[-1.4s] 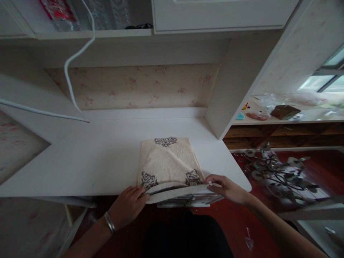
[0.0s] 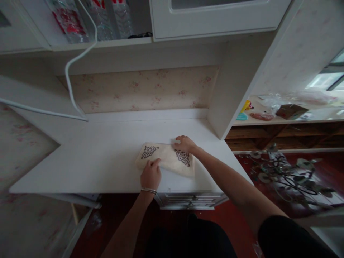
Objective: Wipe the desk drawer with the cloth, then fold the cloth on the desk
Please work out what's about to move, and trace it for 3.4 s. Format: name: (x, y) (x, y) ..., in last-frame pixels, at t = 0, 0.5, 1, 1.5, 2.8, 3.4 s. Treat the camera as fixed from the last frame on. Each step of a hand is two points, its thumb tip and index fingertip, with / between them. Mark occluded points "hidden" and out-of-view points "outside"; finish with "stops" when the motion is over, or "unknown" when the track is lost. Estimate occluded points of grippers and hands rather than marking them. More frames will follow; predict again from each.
beige cloth with dark ornamental pattern: (167, 158) (165, 175) (155, 181) (154, 157) stops
left hand: (157, 167)/(160, 160) (154, 176)/(148, 164) (135, 182)/(137, 164) (147, 156)/(143, 149) (127, 183)/(124, 175) (146, 190)/(143, 178)
right hand: (174, 145)/(176, 141) (161, 160)/(161, 149) (173, 178)/(170, 168) (167, 155)/(172, 146) unknown

